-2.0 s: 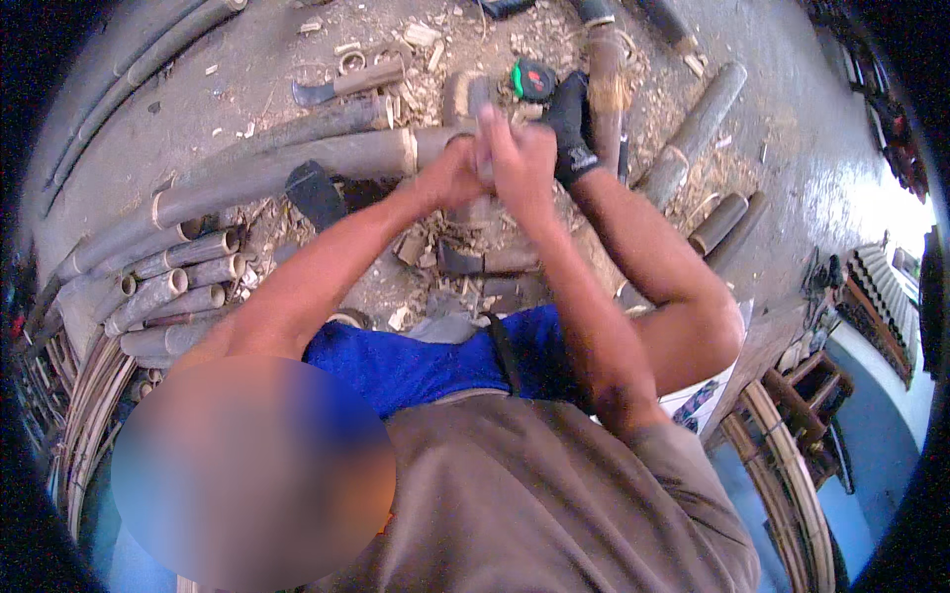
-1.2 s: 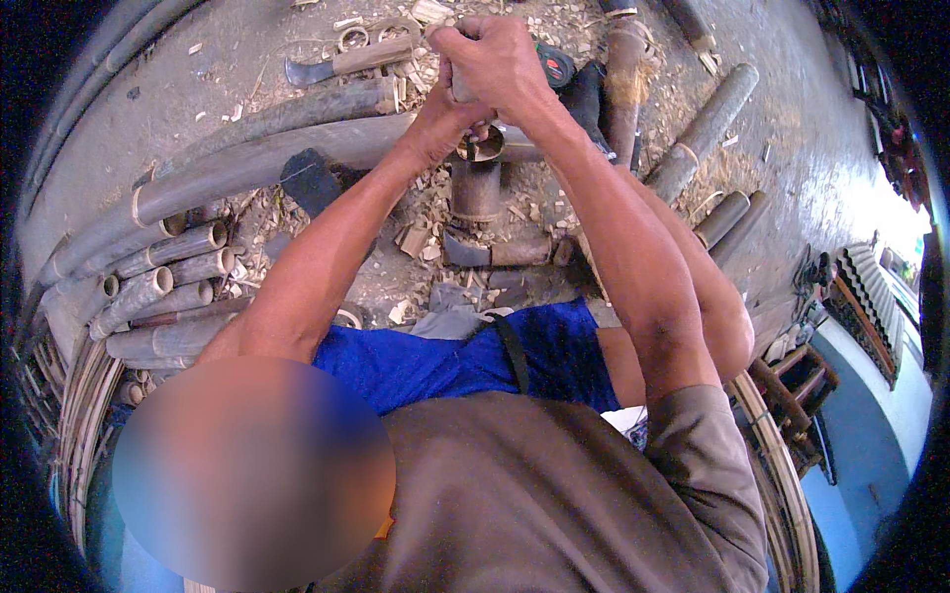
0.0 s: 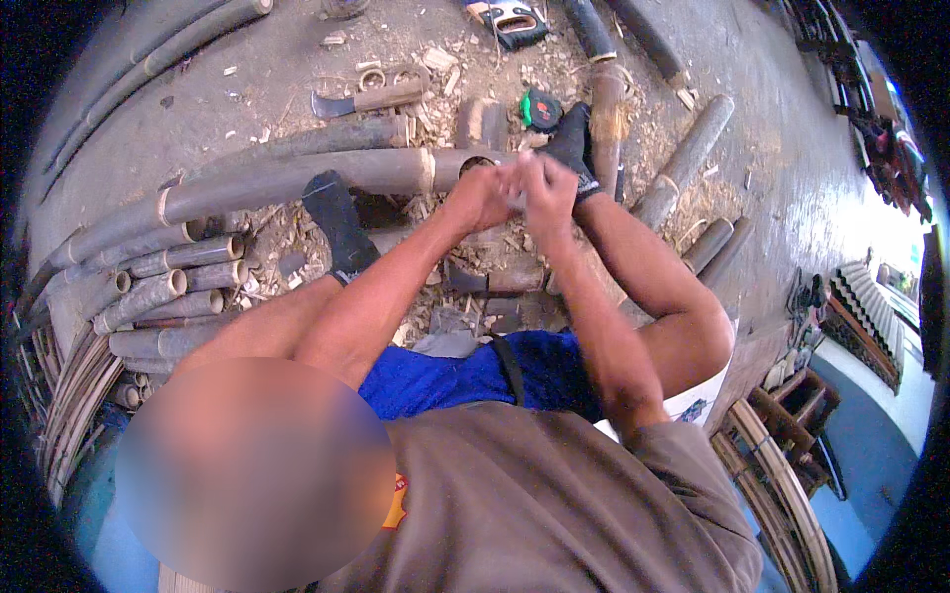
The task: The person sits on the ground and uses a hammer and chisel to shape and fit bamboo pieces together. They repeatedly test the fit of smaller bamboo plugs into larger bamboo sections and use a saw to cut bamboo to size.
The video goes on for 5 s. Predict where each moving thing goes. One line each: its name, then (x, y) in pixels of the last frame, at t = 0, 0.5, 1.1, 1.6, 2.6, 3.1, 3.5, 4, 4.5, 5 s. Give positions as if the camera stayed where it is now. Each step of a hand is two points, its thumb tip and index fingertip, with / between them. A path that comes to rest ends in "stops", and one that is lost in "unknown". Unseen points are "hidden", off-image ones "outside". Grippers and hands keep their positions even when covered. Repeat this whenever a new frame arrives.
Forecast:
long bamboo pole with a carved hole: (252, 184) (252, 184) (252, 184) (246, 193) (228, 180) (245, 182) (253, 190) stops
wooden-handled chisel: (508, 185) (488, 219) (510, 196) (479, 277) (500, 307) (509, 319) stops
curved carving knife with wooden handle: (497, 280) (497, 280) (497, 280) (497, 280) (484, 280) (530, 241) (476, 233) (459, 208) (429, 187) (501, 248)
left hand: (521, 203)/(519, 184) (526, 212)/(519, 200) (511, 209)/(509, 193) (426, 191)/(436, 146) (446, 192)/(448, 149) (431, 194)/(440, 146) (443, 202)/(452, 144) (438, 190)/(454, 147) (444, 167)/(446, 147) (485, 194)/(449, 151)
right hand: (517, 157)/(508, 179) (501, 199)/(508, 209) (516, 177)/(504, 201) (478, 277)/(500, 278) (487, 284)/(481, 263) (501, 247)/(512, 218) (461, 248)/(470, 235) (435, 215)/(436, 212) (455, 141)/(441, 143) (493, 219)/(483, 226)

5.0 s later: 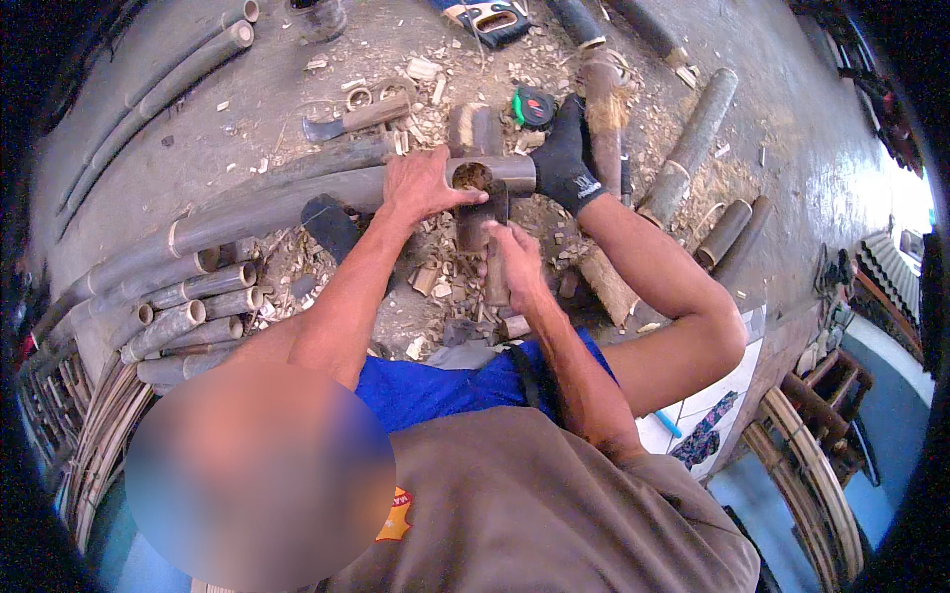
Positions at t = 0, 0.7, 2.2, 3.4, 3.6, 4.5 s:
curved carving knife with wooden handle: (497, 255) (536, 174) (509, 279) (461, 107) (504, 116) (458, 119)
left hand: (481, 199)/(442, 160) (485, 180)/(443, 160) (457, 210)/(437, 165) (447, 104)/(480, 124) (503, 103)/(509, 128) (459, 117)/(454, 123)
right hand: (490, 225)/(483, 232) (517, 195)/(529, 211) (492, 243)/(494, 233) (415, 94)/(416, 81) (487, 77)/(484, 84) (433, 85)/(451, 72)

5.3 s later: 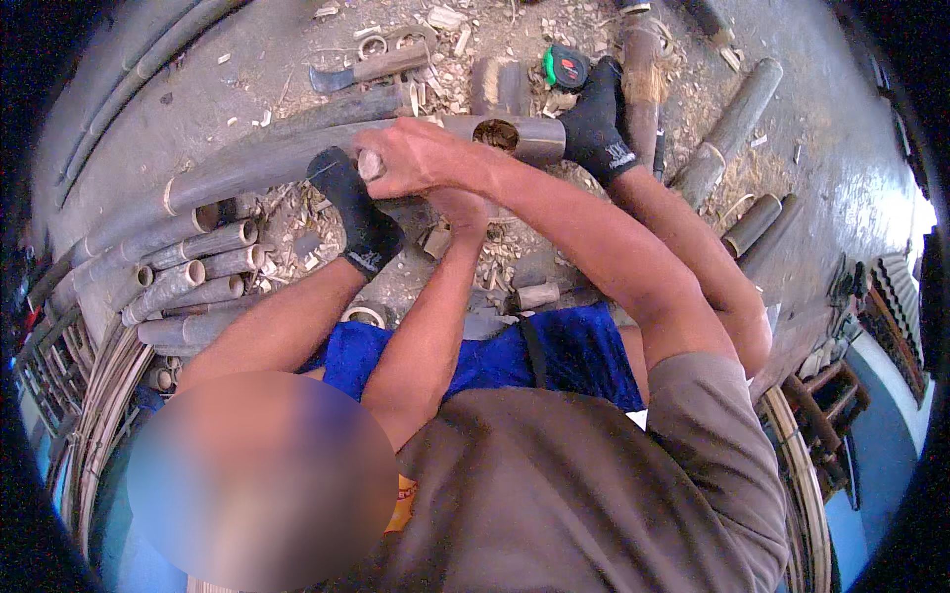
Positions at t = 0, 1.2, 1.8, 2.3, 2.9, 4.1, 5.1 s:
long bamboo pole with a carved hole: (252, 165) (252, 165) (252, 165) (252, 165) (245, 176) (209, 207) (175, 207)
short bamboo cross piece: hidden hidden hidden hidden hidden (43, 371) (36, 329)
curved carving knife with wooden handle: (408, 175) (587, 132) (449, 92) (514, 78) (520, 205) (484, 257) hidden
left hand: (452, 150)/(430, 133) (586, 119)/(583, 122) (444, 75)/(412, 78) (485, 68)/(497, 66) (451, 150)/(445, 102) (426, 122)/(428, 71) (283, 265)/(295, 260)
right hand: (373, 178)/(368, 148) (608, 106)/(610, 109) (397, 56)/(394, 63) (474, 41)/(477, 24) (518, 227)/(528, 202) (488, 278)/(506, 261) (446, 141)/(426, 83)

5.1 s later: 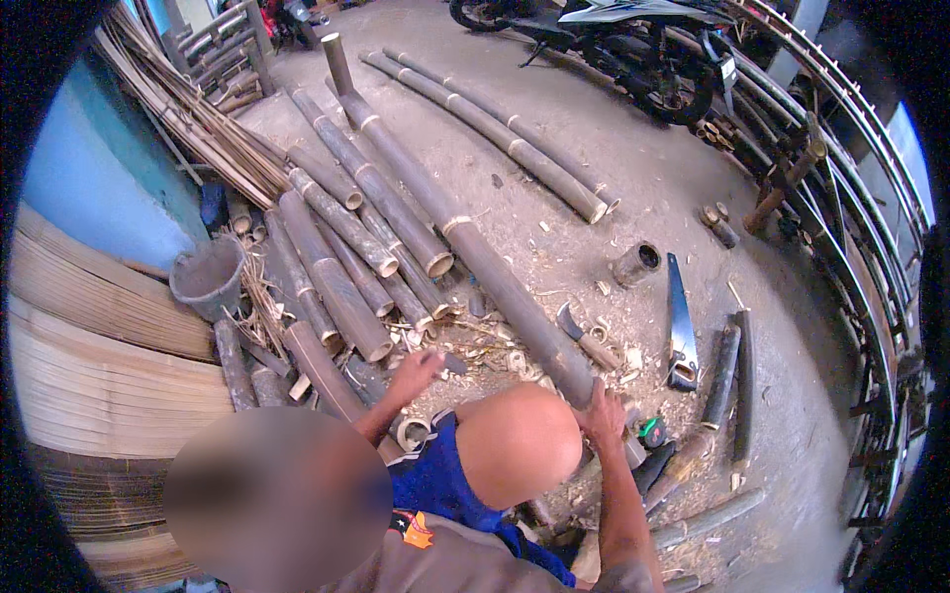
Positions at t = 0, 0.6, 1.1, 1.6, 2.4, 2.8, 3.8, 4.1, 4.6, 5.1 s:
long bamboo pole with a carved hole: (475, 252) (542, 304) (626, 318) (621, 366) (623, 381) (633, 377) (623, 379) (613, 393) (620, 399) (622, 402)
short bamboo cross piece: (338, 67) (375, 94) (458, 103) (476, 97) (449, 92) (473, 92) (486, 95) (456, 135) (468, 134) (457, 125)
left hand: (444, 354)/(440, 359) (515, 252)/(512, 258) (592, 227)/(582, 223) (582, 263)/(565, 262) (559, 277)/(547, 272) (584, 270)/(570, 264) (586, 281)/(575, 278) (572, 299)/(564, 299) (564, 302)/(548, 300) (553, 288)/(547, 290)
right hand: (577, 412)/(602, 378) (678, 528)/(716, 484) (688, 527)/(728, 488) (678, 547)/(714, 507) (676, 546)/(709, 504) (682, 549)/(719, 510) (681, 552)/(718, 510) (682, 554)/(713, 513) (673, 557)/(704, 517) (672, 550)/(703, 510)

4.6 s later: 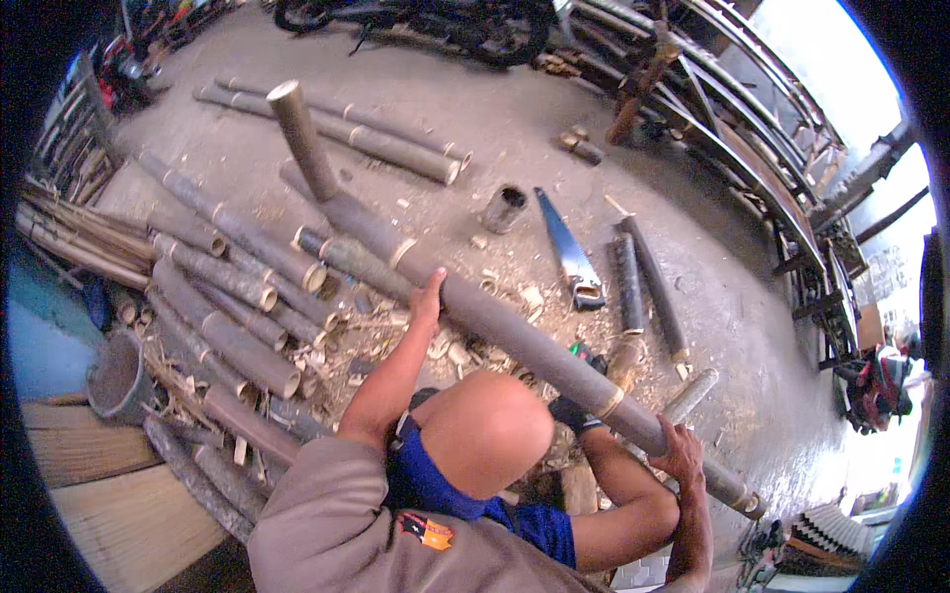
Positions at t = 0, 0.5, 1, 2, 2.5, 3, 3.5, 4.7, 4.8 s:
long bamboo pole with a carved hole: (527, 344) (525, 346) (564, 361) (572, 367) (547, 356) (532, 350) (535, 356) (567, 363) (600, 379)
short bamboo cross piece: (304, 141) (291, 135) (294, 138) (324, 145) (301, 141) (314, 137) (327, 150) (292, 151) (353, 137)
left hand: (443, 271)/(429, 274) (429, 260)/(426, 264) (418, 253)/(426, 263) (423, 250)/(428, 259) (433, 265)/(430, 271) (449, 275)/(430, 273) (455, 282)/(436, 288) (410, 286)/(431, 291) (441, 307)/(458, 318)
right hand: (655, 465)/(666, 418) (649, 459)/(661, 413) (641, 455)/(653, 408) (654, 452)/(663, 407) (659, 462)/(669, 417) (659, 464)/(666, 420) (660, 463)/(669, 419) (569, 396)/(584, 344) (547, 388)/(559, 336)

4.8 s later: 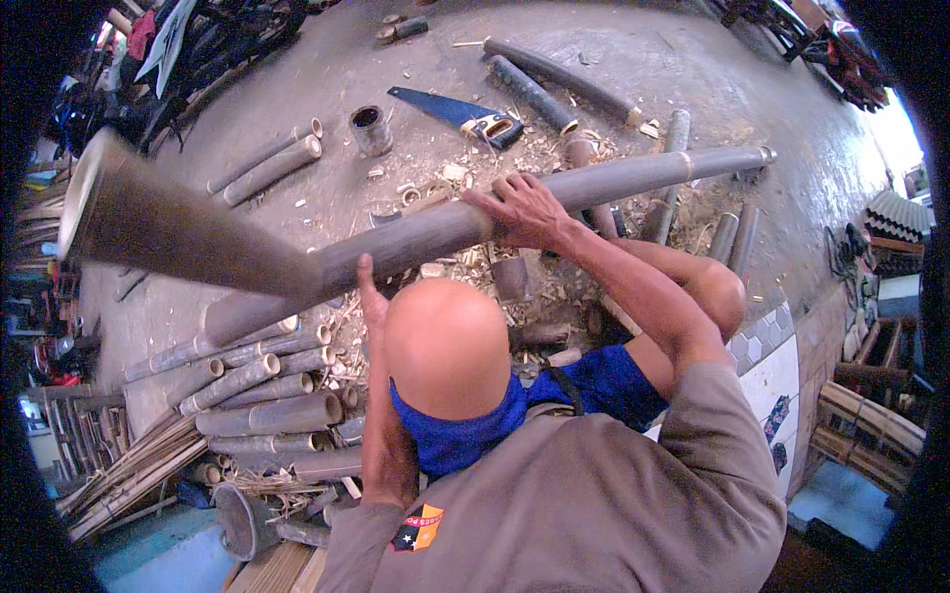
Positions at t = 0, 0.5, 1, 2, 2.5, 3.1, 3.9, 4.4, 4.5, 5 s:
long bamboo pole with a carved hole: (549, 196) (609, 198) (641, 197) (679, 186) (678, 194) (654, 199) (637, 223) (630, 226) (625, 222) (636, 223)
short bamboo cross piece: (186, 230) (404, 136) (493, 128) (557, 77) (553, 84) (527, 104) (499, 200) (489, 164) (489, 160) (542, 171)
left hand: (356, 262)/(388, 252) (344, 297)/(322, 295) (395, 260)/(368, 248) (410, 221)/(386, 198) (418, 242)/(412, 221) (411, 317)/(401, 298) (419, 344)/(403, 326) (431, 307)/(412, 286) (431, 304)/(412, 282) (455, 307)/(440, 266)
right hand: (513, 241)/(479, 191) (599, 227)/(576, 183) (631, 219)/(629, 182) (526, 360)/(522, 330) (532, 385)/(517, 354) (545, 327)/(549, 306) (548, 276)/(541, 234) (511, 266)/(524, 204) (497, 248)/(525, 178) (498, 194)/(543, 124)

